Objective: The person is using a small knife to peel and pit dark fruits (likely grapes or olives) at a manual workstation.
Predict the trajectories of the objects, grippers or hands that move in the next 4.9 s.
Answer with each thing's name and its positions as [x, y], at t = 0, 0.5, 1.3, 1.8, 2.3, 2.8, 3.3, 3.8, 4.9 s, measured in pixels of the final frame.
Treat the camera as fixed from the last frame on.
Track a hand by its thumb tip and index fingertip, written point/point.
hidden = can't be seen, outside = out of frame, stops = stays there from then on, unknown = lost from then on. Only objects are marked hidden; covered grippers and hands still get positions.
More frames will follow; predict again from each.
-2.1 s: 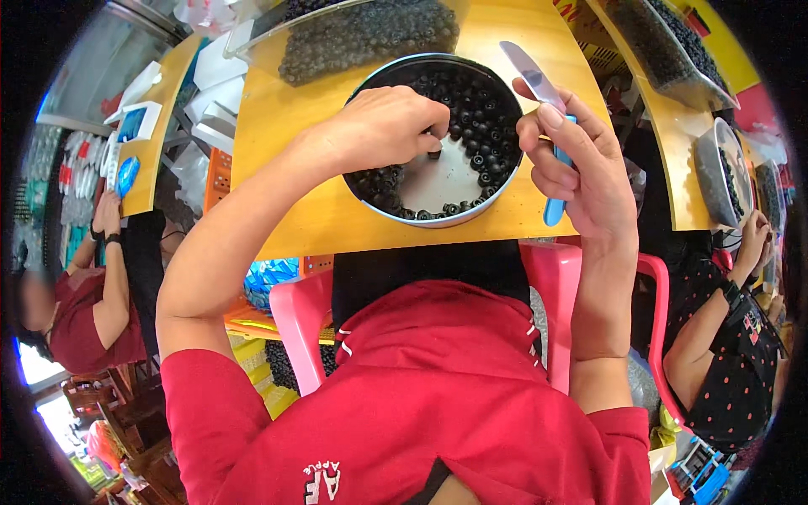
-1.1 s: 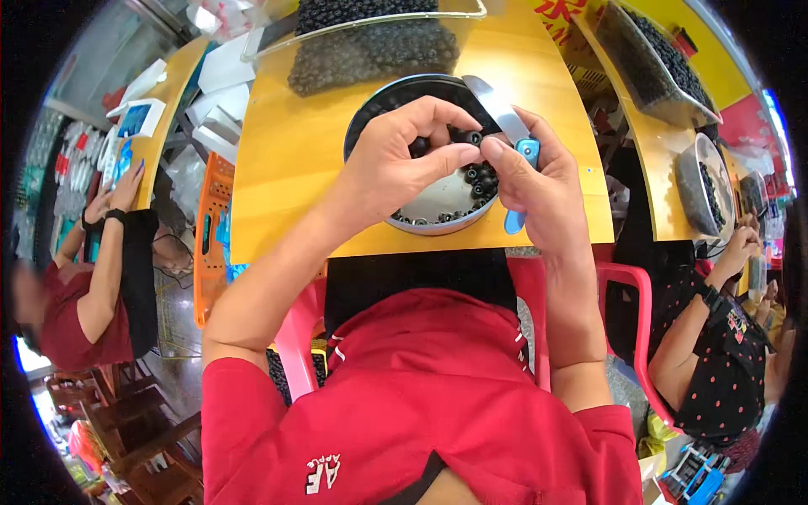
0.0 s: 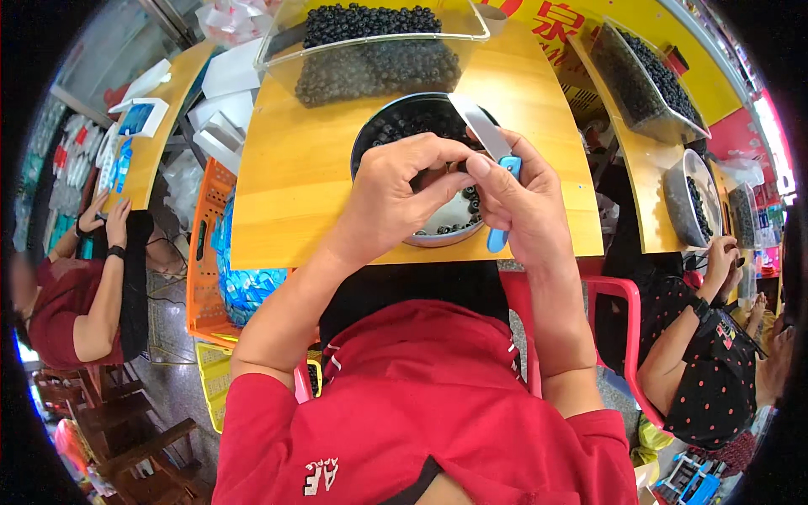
blue-handled knife: [508, 165] [509, 152] [494, 159] [513, 154] [528, 153] [530, 153] [528, 156] [522, 164] [518, 162]
small dark round fruit: [465, 165] [469, 157] [467, 165] [470, 153] [390, 135] hidden hidden hidden hidden
handful of dark round fruits: [419, 179] [414, 165] [415, 170] [391, 160] [369, 150] [388, 153] [408, 156] [428, 160] [417, 165]
left hand: [463, 177]/[470, 161] [464, 172]/[471, 153] [466, 179]/[466, 166] [465, 158]/[473, 155] [405, 107]/[416, 129] [408, 188]/[396, 177] [475, 142]/[480, 143] [477, 155]/[481, 144] [458, 166]/[469, 149]
right hand: [481, 158]/[474, 130] [498, 140]/[478, 124] [494, 158]/[475, 151] [518, 145]/[493, 142] [534, 139]/[505, 136] [535, 139]/[508, 139] [505, 143]/[496, 132] [503, 150]/[489, 134] [497, 154]/[481, 137]

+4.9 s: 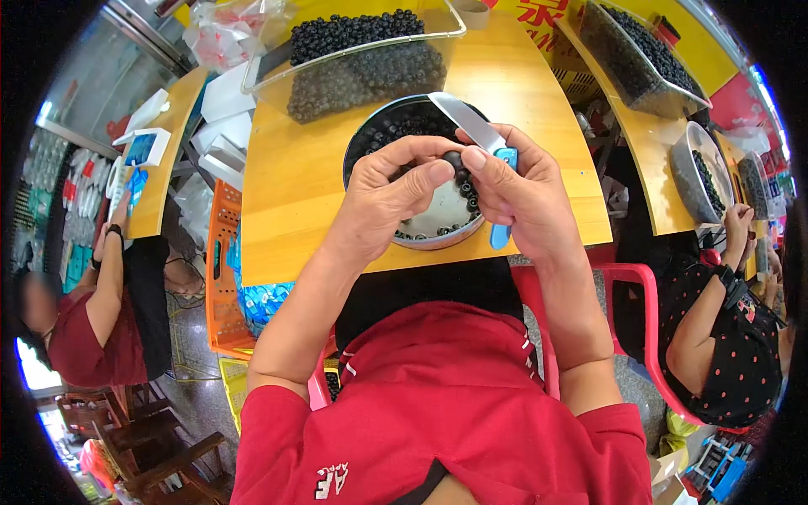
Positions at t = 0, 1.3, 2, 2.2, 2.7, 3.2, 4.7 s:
blue-handled knife: [502, 157] [534, 128] [530, 125] [539, 125] [534, 131] [496, 152] [485, 155]
handful of dark round fruits: [401, 172] [204, 334] hidden hidden hidden hidden hidden
small dark round fruit: hidden hidden hidden hidden [430, 201] [447, 167] [445, 159]
left hand: [442, 168]/[452, 149] [197, 312]/[208, 327] [228, 311]/[217, 301] [318, 227]/[324, 207] [427, 202]/[419, 190] [443, 175]/[448, 165] [427, 167]/[440, 144]
right hand: [479, 151]/[463, 136] [532, 116]/[504, 106] [530, 103]/[506, 93] [539, 106]/[511, 99] [539, 115]/[510, 107] [466, 153]/[461, 138] [474, 154]/[451, 139]

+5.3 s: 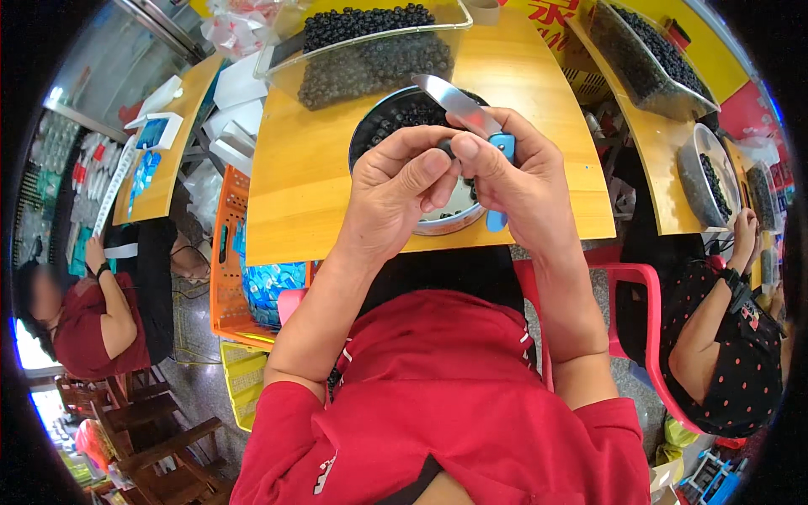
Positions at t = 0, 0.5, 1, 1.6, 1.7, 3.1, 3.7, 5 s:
blue-handled knife: [497, 138] [491, 136] [481, 139] [469, 141] [469, 142] [516, 124] [522, 120] [506, 134]
small dark round fruit: [446, 148] [442, 139] [440, 140] [435, 143] [435, 143] [388, 144] hidden hidden
left hand: [432, 157]/[453, 134] [428, 148]/[440, 126] [425, 148]/[434, 125] [421, 148]/[435, 135] [420, 148]/[434, 134] [387, 111]/[410, 118] [423, 175]/[423, 163] [455, 145]/[468, 126]
right hand: [468, 135]/[458, 119] [476, 134]/[456, 118] [467, 140]/[452, 121] [467, 141]/[443, 120] [467, 140]/[443, 119] [502, 115]/[477, 110] [509, 108]/[487, 105] [484, 134]/[476, 121]

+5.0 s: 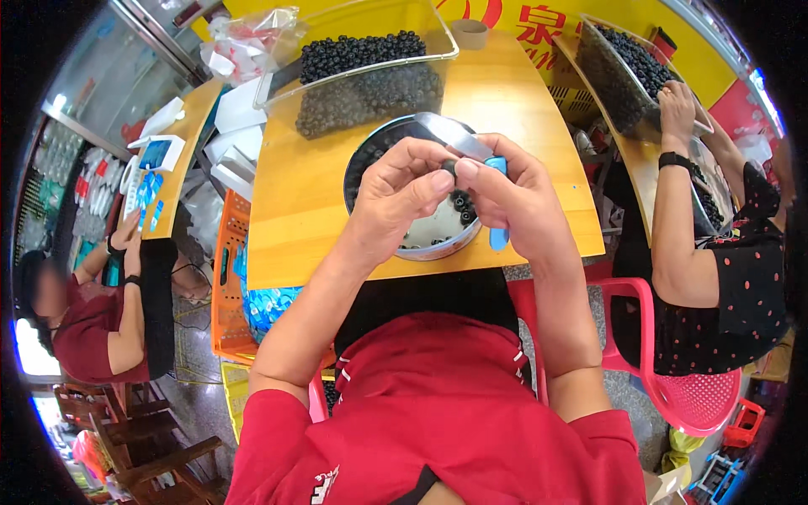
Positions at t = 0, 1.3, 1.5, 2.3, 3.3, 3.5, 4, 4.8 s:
blue-handled knife: [490, 162] [473, 160] [472, 159] [503, 151] [489, 160] [490, 157] [485, 161] [470, 166]
small dark round fruit: [449, 167] [431, 154] [428, 158] [426, 149] hidden hidden hidden hidden
left hand: [441, 175]/[454, 156] [415, 163]/[421, 139] [414, 168]/[423, 141] [410, 150]/[436, 144] [440, 152]/[451, 163] [438, 158]/[451, 160] [441, 175]/[451, 158] [426, 165]/[433, 155]
right hand: [468, 163]/[461, 151] [469, 157]/[446, 143] [467, 157]/[444, 145] [481, 141]/[464, 134] [467, 148]/[457, 151] [461, 154]/[457, 150] [461, 156]/[452, 147] [464, 159]/[444, 147]

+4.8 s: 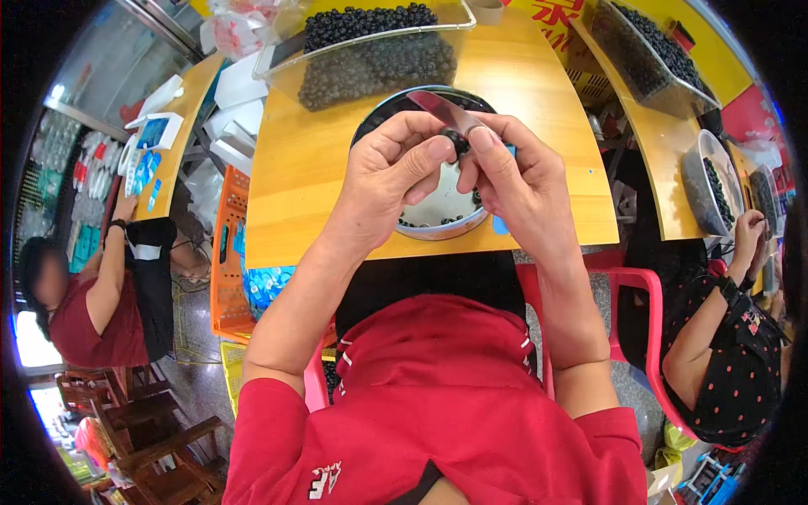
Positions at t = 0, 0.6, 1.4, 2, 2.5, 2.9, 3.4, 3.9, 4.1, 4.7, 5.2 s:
blue-handled knife: [487, 141] [508, 125] [518, 125] [518, 125] [517, 122] [510, 134] [520, 131] [514, 136] [510, 133] [493, 133] [521, 121]
small dark round fruit: [453, 141] [425, 131] hidden hidden hidden hidden hidden hidden hidden hidden hidden
small dark round fruit: hidden hidden hidden [421, 200] [437, 167] [457, 127] [466, 129] [463, 141] [453, 131] [454, 128] hidden
left hand: [439, 138]/[447, 128] [423, 116]/[444, 119] [407, 188]/[399, 182] [408, 200]/[409, 185] [450, 156]/[455, 146] [440, 134]/[459, 117] [466, 143]/[467, 121] [458, 153]/[463, 134] [445, 139]/[460, 123] [437, 134]/[452, 114] [369, 78]/[381, 112]
right hand: [481, 133]/[459, 120] [502, 117]/[478, 105] [505, 114]/[481, 110] [505, 115]/[482, 110] [507, 111]/[486, 106] [486, 124]/[472, 109] [486, 129]/[483, 103] [489, 132]/[474, 109] [493, 126]/[473, 109] [486, 126]/[462, 113] [520, 109]/[496, 104]

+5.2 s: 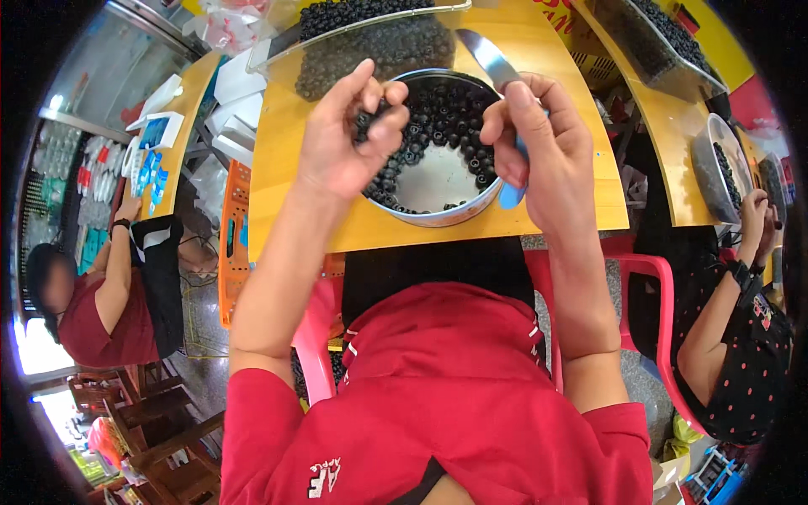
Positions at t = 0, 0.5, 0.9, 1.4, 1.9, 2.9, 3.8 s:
blue-handled knife: [521, 101] [524, 103] [522, 104] [519, 115] [526, 112] [487, 124] [542, 97]
small dark round fruit: hidden hidden hidden [466, 102] [476, 111] [449, 124] [411, 135]
left hand: [363, 64]/[377, 98] [415, 158]/[405, 142] [441, 146]/[434, 142] [448, 97]/[461, 93] [464, 109]/[475, 100] [439, 126]/[446, 109] [417, 105]/[435, 114]
right hand: [520, 89]/[495, 85] [525, 89]/[494, 96] [515, 85]/[491, 96] [483, 105]/[484, 99] [500, 107]/[493, 96] [481, 113]/[452, 99] [546, 83]/[510, 70]

